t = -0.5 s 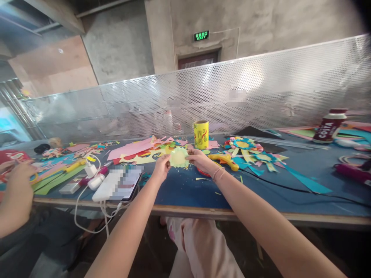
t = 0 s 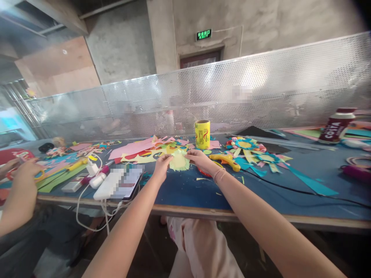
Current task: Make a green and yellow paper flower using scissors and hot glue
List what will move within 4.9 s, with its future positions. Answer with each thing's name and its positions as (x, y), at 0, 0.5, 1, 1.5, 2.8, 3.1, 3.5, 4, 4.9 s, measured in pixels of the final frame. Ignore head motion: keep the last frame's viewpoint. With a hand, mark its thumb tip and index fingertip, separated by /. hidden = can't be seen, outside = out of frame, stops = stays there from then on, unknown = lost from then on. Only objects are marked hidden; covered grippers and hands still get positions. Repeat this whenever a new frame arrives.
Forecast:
left hand: (174, 157)/(171, 158) (176, 157)/(174, 158) (176, 158)/(174, 160) (178, 159)/(177, 161) (179, 159)/(176, 160) (178, 158)/(176, 158) (181, 161)/(177, 161) (176, 156)/(177, 157) (175, 156)/(172, 158)
right hand: (183, 157)/(188, 158) (182, 158)/(187, 158) (180, 161)/(190, 160) (181, 160)/(183, 161) (183, 156)/(189, 157) (181, 162)/(184, 159) (180, 161)/(184, 160) (180, 165)/(181, 161) (181, 159)/(190, 159)

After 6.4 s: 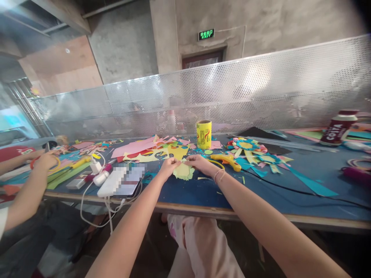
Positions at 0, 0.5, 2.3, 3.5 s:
red and yellow scissors: (213, 168) (213, 168) (204, 156) (203, 150)
green paper scrap: hidden hidden (177, 142) (162, 133)
left hand: (183, 161)/(179, 165) (181, 161)/(179, 163) (174, 143)/(177, 141) (167, 134)/(160, 128)
right hand: (183, 163)/(187, 164) (183, 163)/(187, 164) (208, 165)/(206, 164) (203, 159)/(202, 147)

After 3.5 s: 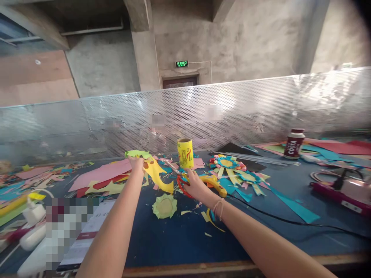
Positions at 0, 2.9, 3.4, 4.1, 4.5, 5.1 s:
green paper scrap: (138, 155) (158, 178) (159, 180) (165, 182) (158, 186) (159, 199)
yellow paper sheet with cutouts: (157, 174) (123, 196) stops
left hand: (144, 156)/(136, 149) (158, 167)/(153, 173) (155, 169)/(158, 165) (164, 174)/(167, 173) (155, 177)/(154, 174) (173, 173)/(167, 176)
right hand: (186, 185)/(183, 170) (182, 172)/(183, 169) (179, 175)/(182, 170) (174, 180)/(178, 174) (178, 175)/(182, 172) (178, 179)/(184, 169)

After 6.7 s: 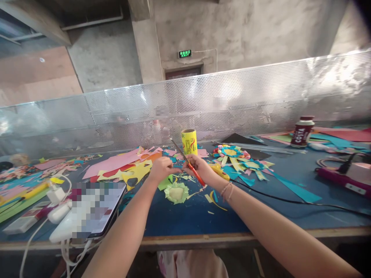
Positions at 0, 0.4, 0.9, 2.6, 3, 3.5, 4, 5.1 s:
green paper scrap: (165, 183) (165, 176) stops
left hand: (181, 169)/(169, 170) (169, 173)/(164, 167) (163, 155)/(163, 153) (159, 154)/(159, 154) (167, 153)/(167, 154) (166, 157)/(164, 156) (166, 156)/(165, 156) (161, 150)/(159, 151)
right hand: (182, 171)/(185, 162) (183, 168)/(187, 159) (190, 166)/(189, 159) (196, 166)/(191, 159) (198, 168)/(191, 160) (197, 167)/(190, 160) (193, 170)/(188, 162) (186, 177)/(185, 169)

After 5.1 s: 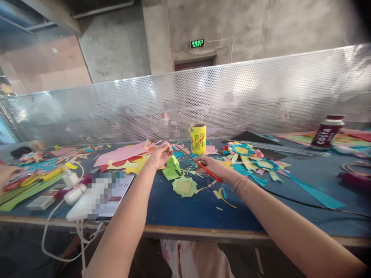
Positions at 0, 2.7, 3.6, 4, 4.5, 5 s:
red and yellow scissors: (201, 164) (198, 157) (204, 156) (205, 163) (201, 163) (200, 162)
green paper scrap: (172, 168) (180, 159) (182, 160) (175, 153) (180, 150) (182, 151)
left hand: (170, 144)/(168, 145) (179, 157)/(180, 156) (181, 155)/(180, 152) (172, 153)/(172, 143) (179, 153)/(178, 141) (183, 154)/(181, 140)
right hand: (195, 172)/(194, 164) (190, 163)/(196, 153) (195, 156)/(200, 152) (194, 161)/(197, 160) (192, 167)/(195, 164) (193, 161)/(200, 164)

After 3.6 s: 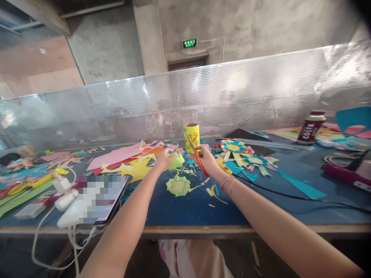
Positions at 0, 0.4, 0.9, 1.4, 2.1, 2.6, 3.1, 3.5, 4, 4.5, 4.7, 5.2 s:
red and yellow scissors: (197, 155) (197, 162) (193, 162) (192, 161) (192, 161) (192, 160) (193, 160) (194, 158) stops
green paper scrap: (176, 160) (168, 153) (173, 150) (174, 151) (172, 150) (174, 149) (174, 149) (178, 149) (179, 146) stops
left hand: (174, 155)/(174, 152) (166, 153)/(166, 144) (173, 153)/(171, 141) (176, 154)/(173, 140) (174, 154)/(171, 138) (173, 148)/(168, 140) (175, 148)/(169, 137) (179, 150)/(173, 138) (179, 148)/(169, 138) (182, 150)/(178, 145) (183, 151)/(181, 147) (184, 152)/(183, 147)
right hand: (188, 156)/(193, 151) (186, 161)/(190, 159) (184, 166)/(188, 164) (185, 161)/(193, 163) (185, 160)/(192, 165) (185, 159)/(192, 163) (187, 153)/(192, 163) (187, 153)/(194, 165) (186, 154)/(191, 163) (187, 152)/(191, 162) (188, 151)/(192, 162) (186, 154)/(193, 161)

